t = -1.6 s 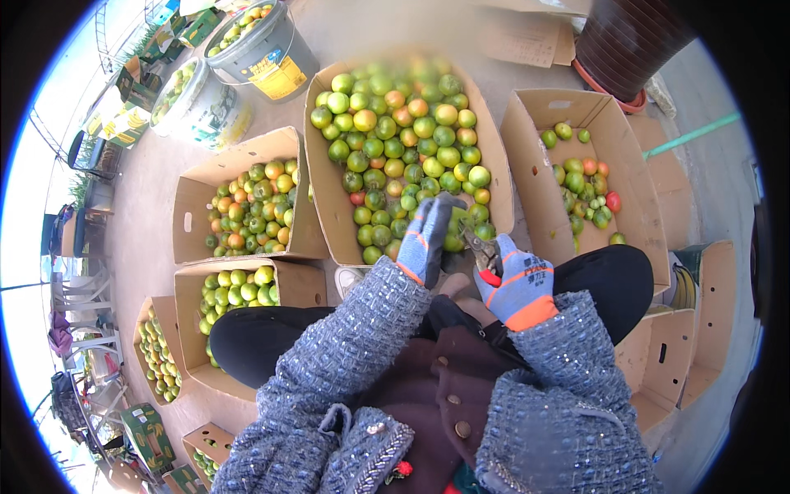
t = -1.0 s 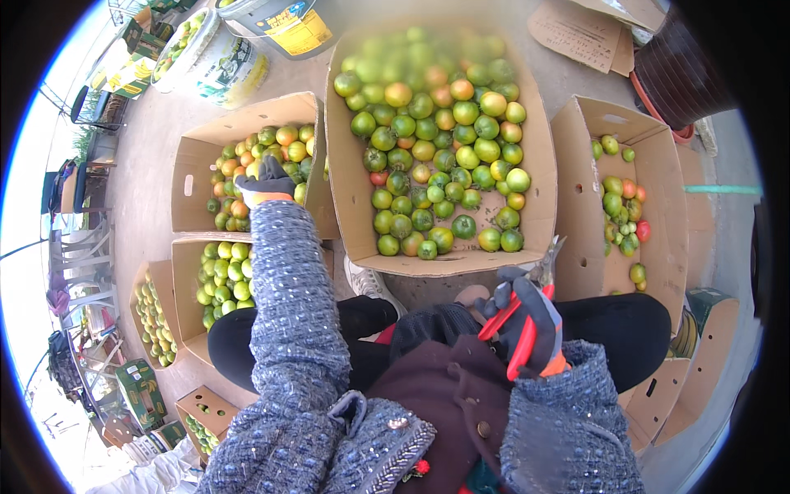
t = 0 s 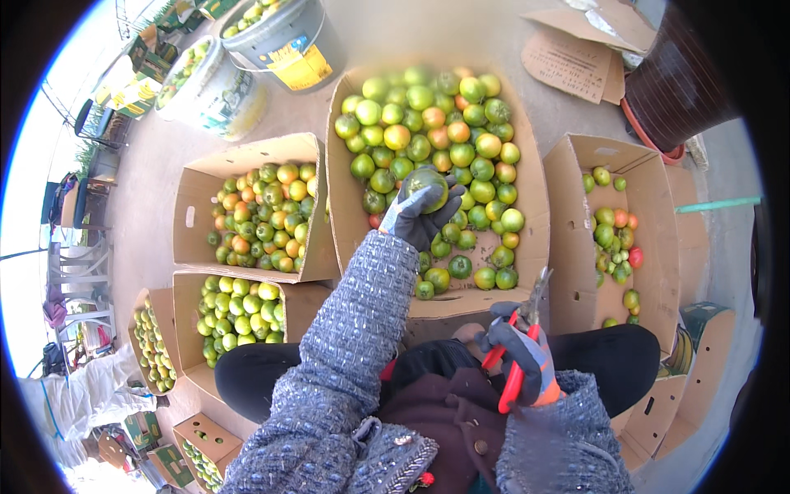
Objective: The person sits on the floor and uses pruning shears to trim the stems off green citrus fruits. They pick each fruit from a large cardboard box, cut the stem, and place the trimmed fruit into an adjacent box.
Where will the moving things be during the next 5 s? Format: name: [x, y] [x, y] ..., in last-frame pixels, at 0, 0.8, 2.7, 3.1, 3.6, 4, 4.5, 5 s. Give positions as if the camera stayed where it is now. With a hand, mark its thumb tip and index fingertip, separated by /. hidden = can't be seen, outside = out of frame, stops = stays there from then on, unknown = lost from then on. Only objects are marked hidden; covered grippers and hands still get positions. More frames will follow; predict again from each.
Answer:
red-handled pruning shears: [526, 320] [538, 283] [507, 302] [579, 288] [633, 310] [634, 292] [517, 307] [521, 302]
dark green fruit: [425, 190] [488, 248] hidden hidden hidden hidden hidden hidden
yellow-green fruit: hidden hidden hidden hidden hidden [414, 180] [444, 215] [476, 271]
left hand: [427, 187]/[431, 170] [470, 264]/[478, 194] [232, 323]/[222, 313] [166, 271]/[167, 266] [406, 199]/[410, 165] [417, 184]/[409, 162] [405, 211]/[455, 194] [439, 261]/[484, 247]
right hand: [503, 331]/[498, 316] [531, 304]/[566, 257] [514, 266]/[495, 276] [594, 277]/[544, 261] [651, 324]/[609, 283] [637, 307]/[599, 275] [511, 311]/[546, 265] [515, 317]/[553, 264]

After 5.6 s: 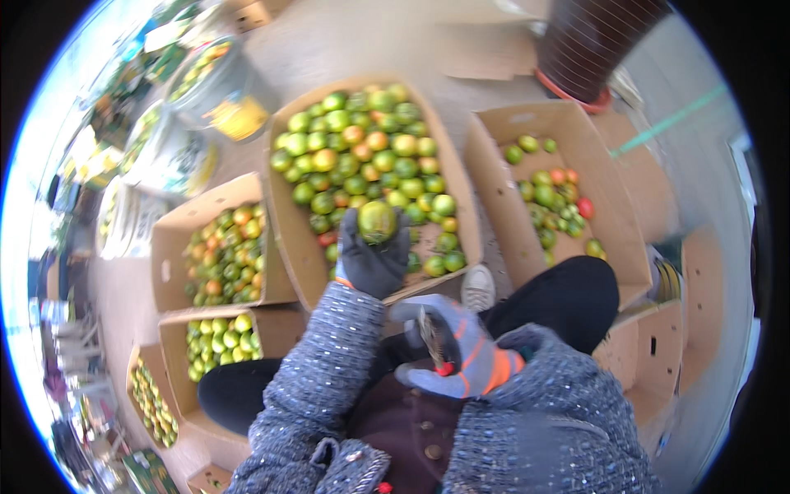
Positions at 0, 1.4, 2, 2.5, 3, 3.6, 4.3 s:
red-handled pruning shears: [434, 346] [485, 262] [439, 278] [433, 288] [468, 266] [438, 270] [448, 271]
yellow-orange and green fruit: hidden [368, 193] [392, 257] [410, 259] [356, 231] [278, 225] hidden
left hand: [361, 217]/[385, 203] [340, 194]/[376, 170] [405, 272]/[392, 222] [417, 276]/[404, 225] [324, 228]/[376, 214] [259, 237]/[279, 213] [229, 262]/[237, 242]
right hand: [407, 367]/[401, 307] [457, 272]/[459, 249] [442, 291]/[455, 244] [427, 297]/[441, 264] [444, 283]/[443, 262] [423, 277]/[422, 268] [424, 285]/[428, 270]

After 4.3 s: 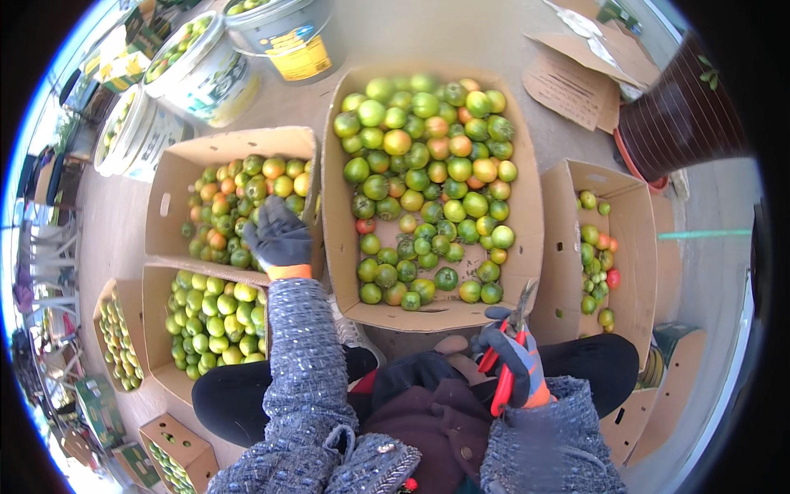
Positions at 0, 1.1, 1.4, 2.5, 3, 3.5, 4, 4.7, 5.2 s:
red-handled pruning shears: [515, 326] [520, 349] [526, 331] [535, 336] [531, 325] [530, 329] [540, 340] [500, 339] [548, 328]
green fruit: hidden [461, 249] [509, 289] [256, 219] hidden hidden hidden hidden hidden
light green fruit: hidden hidden hidden hidden hidden [426, 197] [471, 254] [482, 306] [434, 241]
left hand: [252, 221]/[266, 198] [434, 226]/[471, 235] [497, 323]/[509, 257] [282, 200]/[266, 186] [368, 183]/[375, 166] [414, 190]/[434, 182] [498, 282]/[479, 214] [494, 331]/[496, 277] [403, 213]/[468, 218]
right hand: [492, 334]/[491, 314] [492, 356]/[523, 311] [513, 337]/[556, 302] [534, 331]/[510, 317] [519, 334]/[505, 315] [521, 336]/[504, 318] [507, 347]/[529, 314] [490, 357]/[518, 319] [515, 351]/[521, 311]

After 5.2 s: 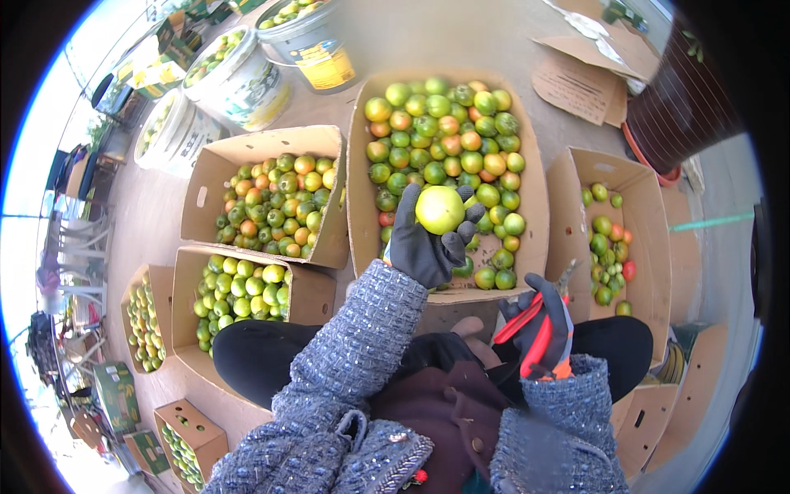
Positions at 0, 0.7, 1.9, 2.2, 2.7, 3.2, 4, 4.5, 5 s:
red-handled pruning shears: [553, 294] [523, 287] [541, 302] [539, 307] [524, 313] [517, 312] [542, 302] [536, 296] [536, 293]
light green fruit: [439, 209] [267, 214] hidden hidden hidden hidden hidden hidden hidden
green fruit with a yellowish base: hidden hidden hidden hidden [480, 232] [493, 270] [441, 213] [298, 200] hidden
left hand: [411, 184]/[468, 189] [249, 220]/[260, 208] [384, 172]/[384, 152] [375, 178]/[378, 153] [453, 224]/[496, 203] [488, 263]/[513, 249] [424, 201]/[445, 193] [306, 194]/[299, 193] [411, 201]/[421, 181]
right hand: [521, 315]/[527, 281] [524, 277]/[506, 276] [527, 308]/[523, 292] [521, 314]/[520, 294] [503, 318]/[544, 272] [503, 326]/[535, 290] [538, 302]/[518, 288] [529, 296]/[511, 285] [522, 301]/[513, 287]

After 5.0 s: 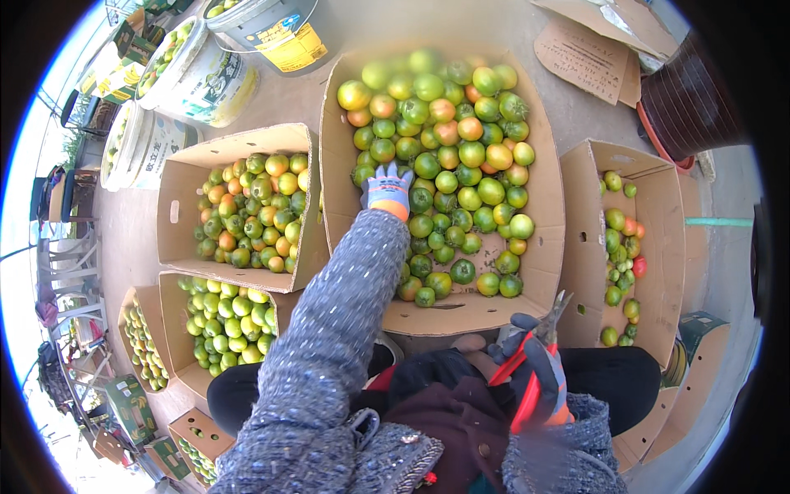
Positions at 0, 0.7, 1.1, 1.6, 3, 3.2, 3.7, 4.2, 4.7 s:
red-handled pruning shears: [544, 332] [530, 368] [520, 348] [517, 357] [540, 332] [536, 342] [555, 348] [526, 358] [517, 366]
green fruit: hidden [447, 252] [492, 316] [473, 304] hidden hidden hidden hidden hidden
green fruit: hidden hidden hidden hidden hidden hidden [424, 219] [498, 332] [484, 344]
left hand: [398, 199]/[409, 173] [454, 266]/[470, 217] [509, 343]/[515, 289] [498, 335]/[494, 272] [174, 329]/[174, 320] [263, 258]/[270, 225] [427, 237]/[429, 206] [499, 382]/[533, 264] [476, 372]/[523, 276]
right hand: [529, 345]/[519, 319] [505, 368]/[539, 326] [508, 361]/[546, 321] [500, 363]/[518, 334] [524, 331]/[513, 312] [526, 348]/[513, 326] [531, 361]/[534, 330] [513, 367]/[549, 326] [507, 380]/[527, 342]

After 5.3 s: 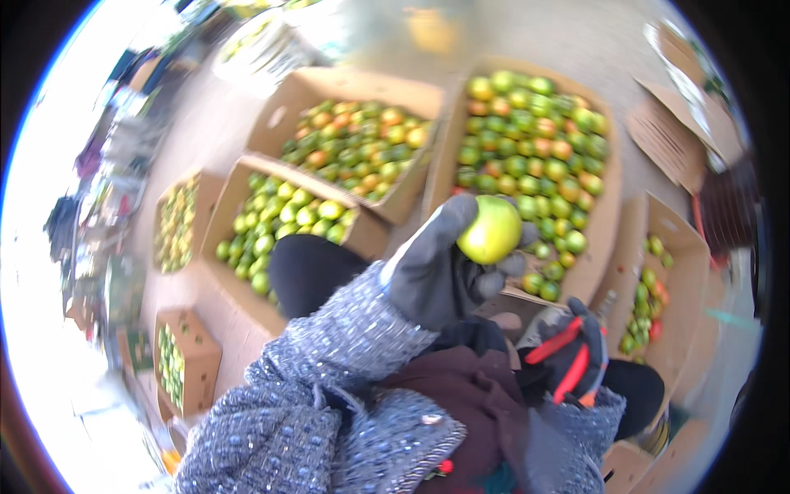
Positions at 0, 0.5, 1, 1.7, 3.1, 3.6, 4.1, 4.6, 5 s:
red-handled pruning shears: [588, 325] [585, 319] [584, 321] [594, 328] [582, 328] [578, 321] [566, 318] [622, 339] [623, 348]
green fruit: hidden hidden hidden [537, 198] [532, 231] [272, 297] hidden hidden hidden
left hand: [437, 191]/[495, 199] [277, 263]/[285, 261] [260, 129]/[270, 115] [538, 184]/[544, 193] [530, 258]/[540, 189] [284, 290]/[265, 285] [277, 300]/[263, 281] [518, 201]/[530, 159] [565, 257]/[574, 232]
right hand: [589, 319]/[572, 301] [593, 308]/[569, 301] [581, 316]/[567, 300] [575, 326]/[579, 307] [595, 319]/[571, 302] [591, 306]/[560, 301] [577, 309]/[552, 308] [620, 341]/[607, 311] [615, 351]/[611, 325]

